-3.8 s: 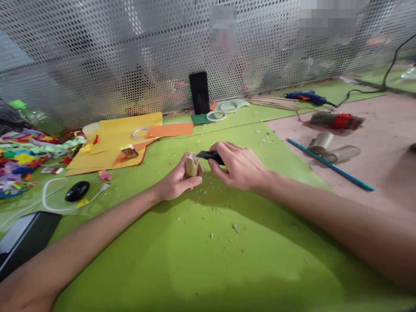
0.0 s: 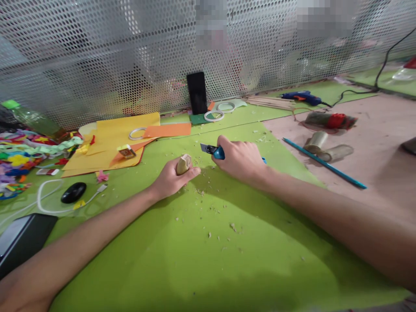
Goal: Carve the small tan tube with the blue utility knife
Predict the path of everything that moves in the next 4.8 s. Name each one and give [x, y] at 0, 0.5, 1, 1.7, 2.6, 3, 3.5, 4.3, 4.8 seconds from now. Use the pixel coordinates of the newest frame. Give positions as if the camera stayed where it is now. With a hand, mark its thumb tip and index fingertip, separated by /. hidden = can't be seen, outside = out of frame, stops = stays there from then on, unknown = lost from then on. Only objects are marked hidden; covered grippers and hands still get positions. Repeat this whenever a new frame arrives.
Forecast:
small tan tube: [183, 165] [191, 172] [192, 180] [196, 183] [194, 181] stops
blue utility knife: [220, 153] [221, 153] [218, 172] [213, 176] [211, 177] [210, 179] [211, 179] [211, 177] [212, 180]
left hand: [199, 170]/[190, 173] [198, 174]/[198, 166] [202, 181]/[199, 172] [207, 189]/[200, 176] [207, 189]/[199, 174] [206, 187]/[198, 172] [204, 182]/[196, 169] [207, 187]/[197, 172] [204, 184]/[196, 173]
right hand: [218, 154]/[220, 148] [206, 156]/[208, 142] [199, 197]/[212, 173] [199, 199]/[212, 174] [196, 191]/[208, 174] [195, 189]/[210, 177] [196, 188]/[213, 177] [196, 190]/[209, 175] [197, 190]/[213, 178]

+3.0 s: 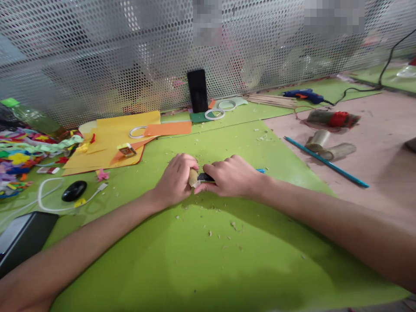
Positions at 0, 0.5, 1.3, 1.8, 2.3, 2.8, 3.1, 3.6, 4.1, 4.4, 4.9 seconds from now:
right hand: [195, 187]/[211, 176] [196, 187]/[213, 176] [196, 189]/[209, 174] [197, 189]/[213, 177] [197, 190]/[210, 174] [196, 189]/[214, 179] [198, 188]/[219, 183] [196, 189]/[207, 168] [197, 190]/[207, 170] [196, 190]/[202, 165] [197, 188]/[206, 170]

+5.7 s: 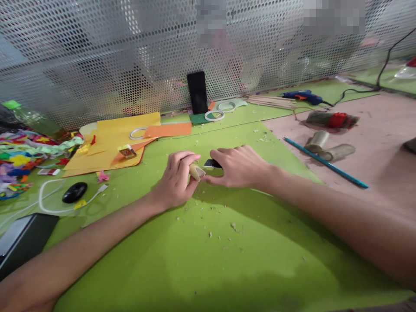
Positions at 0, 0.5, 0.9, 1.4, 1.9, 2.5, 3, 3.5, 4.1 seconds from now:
blue utility knife: [217, 164] [220, 155] [219, 163] [219, 163] [219, 164] [219, 164] [220, 158] [221, 158] [216, 161]
left hand: [196, 176]/[200, 156] [200, 176]/[200, 163] [197, 176]/[198, 162] [196, 175]/[201, 160] [197, 173]/[200, 155] [200, 177]/[195, 166] [202, 173]/[199, 159] [209, 186]/[202, 170] [208, 194]/[203, 163]
right hand: [202, 176]/[217, 163] [210, 158]/[219, 152] [214, 164]/[218, 162] [214, 165]/[217, 162] [213, 166]/[216, 162] [212, 167]/[216, 163] [213, 158]/[218, 157] [215, 160]/[213, 154] [200, 182]/[212, 160]

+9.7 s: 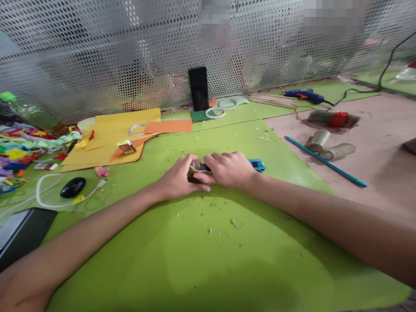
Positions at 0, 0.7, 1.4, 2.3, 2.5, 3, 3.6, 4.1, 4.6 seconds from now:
blue utility knife: [209, 167] [214, 157] [214, 174] [212, 173] [214, 177] [212, 177] [212, 175] [211, 177] [210, 174]
left hand: [211, 190]/[199, 166] [207, 187]/[198, 156] [205, 182]/[198, 159] [204, 180]/[198, 168] [207, 188]/[199, 168] [207, 184]/[197, 169] [206, 182]/[198, 170] [205, 183]/[198, 170] [204, 179]/[197, 169]
right hand: [196, 174]/[209, 164] [209, 162]/[210, 156] [213, 175]/[213, 172] [211, 174]/[210, 170] [212, 180]/[211, 175] [211, 178]/[210, 173] [211, 178]/[209, 173] [209, 179]/[208, 172] [210, 174]/[208, 170]

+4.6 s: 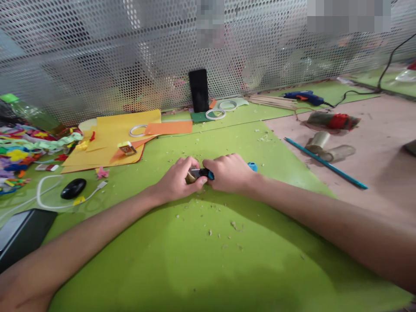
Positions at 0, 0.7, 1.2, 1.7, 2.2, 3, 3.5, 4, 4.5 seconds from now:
left hand: [204, 180]/[197, 171] [206, 184]/[198, 171] [206, 186]/[198, 171] [206, 183]/[198, 170] [204, 181]/[197, 171] [206, 186]/[197, 172] [205, 183]/[198, 173] [205, 183]/[198, 175] [206, 189]/[197, 176]

